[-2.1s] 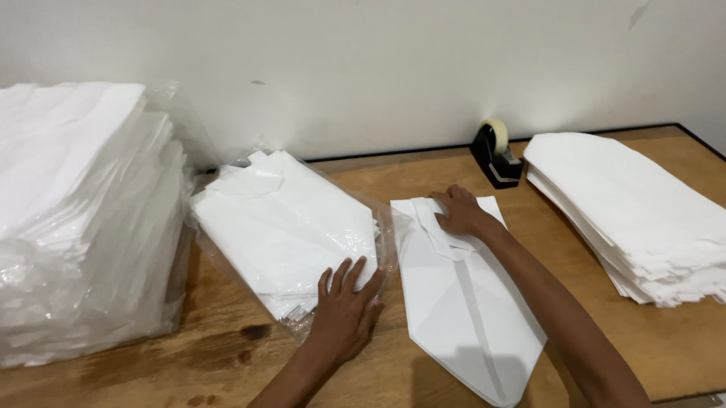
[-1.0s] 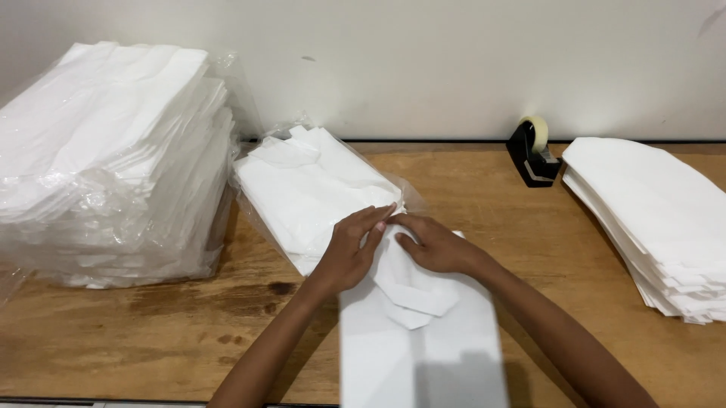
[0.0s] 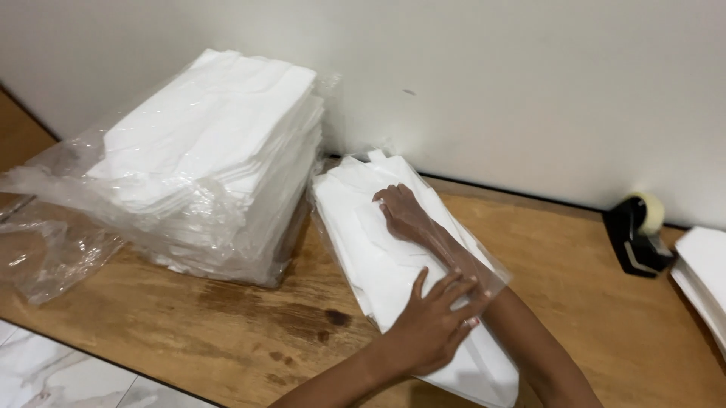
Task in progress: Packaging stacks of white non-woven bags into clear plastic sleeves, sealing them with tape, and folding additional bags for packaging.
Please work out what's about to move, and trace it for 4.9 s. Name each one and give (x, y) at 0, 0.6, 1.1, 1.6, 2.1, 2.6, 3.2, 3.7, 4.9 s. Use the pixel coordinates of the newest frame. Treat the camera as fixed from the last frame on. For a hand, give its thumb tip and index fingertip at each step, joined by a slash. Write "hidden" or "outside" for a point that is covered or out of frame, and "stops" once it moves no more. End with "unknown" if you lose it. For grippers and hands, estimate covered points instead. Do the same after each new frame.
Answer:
folded white non-woven bag: (429, 289) (393, 244) (386, 240) (401, 243) (398, 239) (395, 240) (403, 246) (403, 251) hidden
clear plastic sleeve of white bags: (391, 240) (389, 236) (386, 231) (400, 241) (399, 238) (398, 239) (408, 250) stops
left hand: (473, 324)/(488, 295) (476, 320)/(482, 296) (462, 321)/(475, 297) (460, 326)/(476, 304) (460, 331)/(477, 316) (459, 330)/(465, 300) (454, 357)/(463, 315) (428, 346)/(427, 328) (435, 356)/(439, 345)
right hand: (385, 206)/(375, 203) (363, 173)/(352, 169) (361, 168)/(346, 165) (374, 223)/(380, 198) (383, 239)/(387, 212) (414, 262)/(406, 234) (421, 272)/(413, 248) (452, 291)/(450, 270) (478, 338)/(478, 334)

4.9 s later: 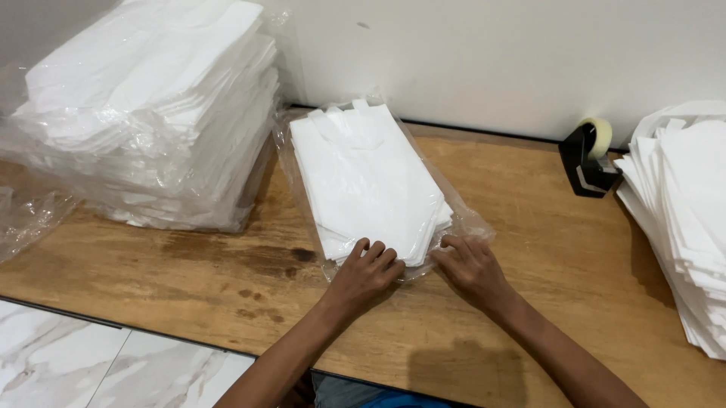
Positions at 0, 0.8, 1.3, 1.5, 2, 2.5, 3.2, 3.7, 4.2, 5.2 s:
clear plastic sleeve of white bags: (366, 187) (367, 188) (368, 188) (368, 188) (369, 187) (366, 191) (444, 211) (464, 218) (466, 218) (467, 210)
left hand: (398, 280)/(400, 268) (404, 273)/(406, 263) (408, 280)/(411, 272) (417, 299)/(409, 270) (408, 291)/(403, 274) (398, 290)/(401, 265) (425, 307)/(439, 299) (432, 318)/(447, 306) (427, 325)/(433, 315) (442, 293)/(443, 297)
right hand: (436, 258)/(436, 254) (431, 274)/(439, 273) (432, 288)/(431, 283) (439, 285)/(438, 282) (439, 280)/(441, 270) (446, 266)/(442, 257) (489, 320)/(479, 311) (498, 336)/(503, 332) (493, 350)/(496, 347) (509, 308)/(500, 303)

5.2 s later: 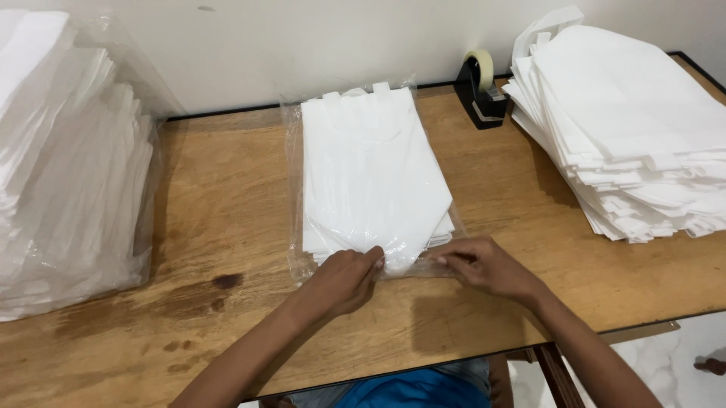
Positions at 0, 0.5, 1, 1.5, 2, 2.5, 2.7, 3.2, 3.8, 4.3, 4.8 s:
clear plastic sleeve of white bags: (372, 181) (370, 179) (371, 178) (368, 174) (369, 174) (374, 172) (373, 171) (368, 166) stops
left hand: (372, 272)/(376, 274) (372, 258)/(364, 254) (338, 275)/(335, 269) (333, 240)/(323, 243) (315, 228)/(305, 217) (427, 248)/(427, 211) (433, 243)/(428, 207) (437, 249)/(430, 201) (442, 255)/(428, 200) stops
right hand: (437, 264)/(428, 262) (426, 226)/(420, 224) (432, 223)/(432, 222) (425, 210)/(423, 211) (420, 209)/(422, 204) (450, 181)/(447, 172) (478, 141)/(484, 140) (474, 107)/(506, 89) (488, 91)/(487, 104) (489, 89)/(485, 104) (494, 100)/(488, 105)

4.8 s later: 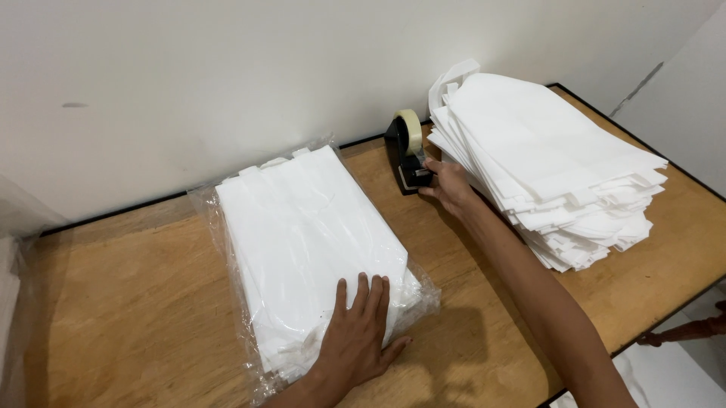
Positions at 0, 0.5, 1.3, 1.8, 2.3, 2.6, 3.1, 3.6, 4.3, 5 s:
right hand: (425, 158)/(420, 162) (426, 159)/(421, 163) (419, 155)/(420, 159) (419, 160)/(419, 167) (416, 163)/(421, 168) (419, 165)/(423, 170) (420, 167)/(419, 174) (421, 170)/(421, 179) (423, 177)/(427, 182) (422, 178)/(421, 186)

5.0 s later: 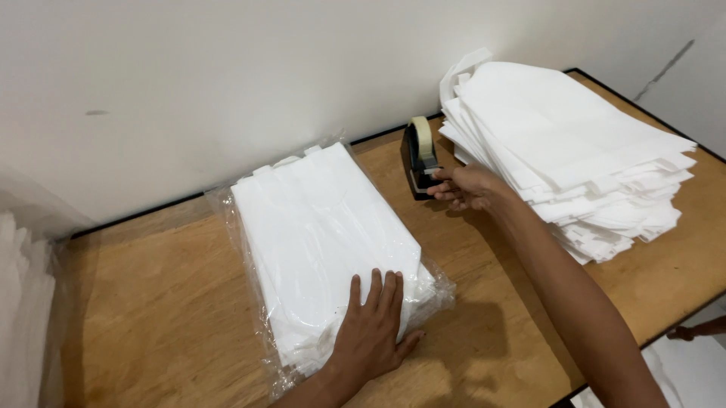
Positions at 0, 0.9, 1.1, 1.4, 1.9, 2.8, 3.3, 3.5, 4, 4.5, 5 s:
strip of clear tape: hidden hidden hidden hidden (442, 201) (406, 279) (404, 268) (408, 264) (409, 261) hidden hidden
left hand: (425, 332)/(400, 274) (426, 333)/(399, 277) (426, 332)/(399, 276) (426, 332)/(399, 276) (426, 333)/(400, 275) (421, 327)/(405, 293) (420, 327)/(402, 292) (421, 328)/(401, 282) (420, 327)/(401, 284) (420, 328)/(399, 277) (420, 328)/(399, 278)
right hand: (433, 171)/(433, 179) (437, 177)/(435, 185) (433, 172)/(433, 184) (430, 177)/(432, 187) (437, 205)/(445, 218) (408, 282)/(407, 288) (406, 284)/(406, 259) (403, 281)/(413, 247) (395, 274)/(411, 250) (426, 204)/(430, 201) (436, 159)/(435, 165)

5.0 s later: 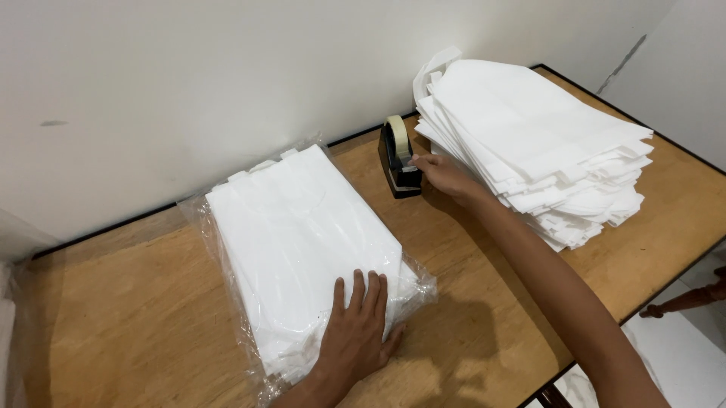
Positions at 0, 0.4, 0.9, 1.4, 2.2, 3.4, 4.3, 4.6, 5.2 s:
clear plastic sleeve of white bags: (306, 260) (305, 260) (303, 255) (308, 234) stops
strip of clear tape: hidden hidden hidden hidden hidden hidden (410, 190) (396, 216) (334, 272)
left hand: (406, 324)/(382, 276) (408, 326)/(383, 276) (402, 323)/(384, 274) (411, 298)/(392, 253) (410, 299)/(389, 254) (409, 303)/(389, 254) (412, 304)/(390, 252) (405, 303)/(384, 249) (308, 339)/(292, 338)
right hand: (413, 156)/(413, 162) (408, 158)/(411, 160) (410, 153)/(410, 158) (414, 161)/(409, 164) (405, 171)/(406, 177) (402, 174)/(406, 185) (409, 190)/(411, 200) (393, 214)/(398, 224) (339, 270)/(337, 272)

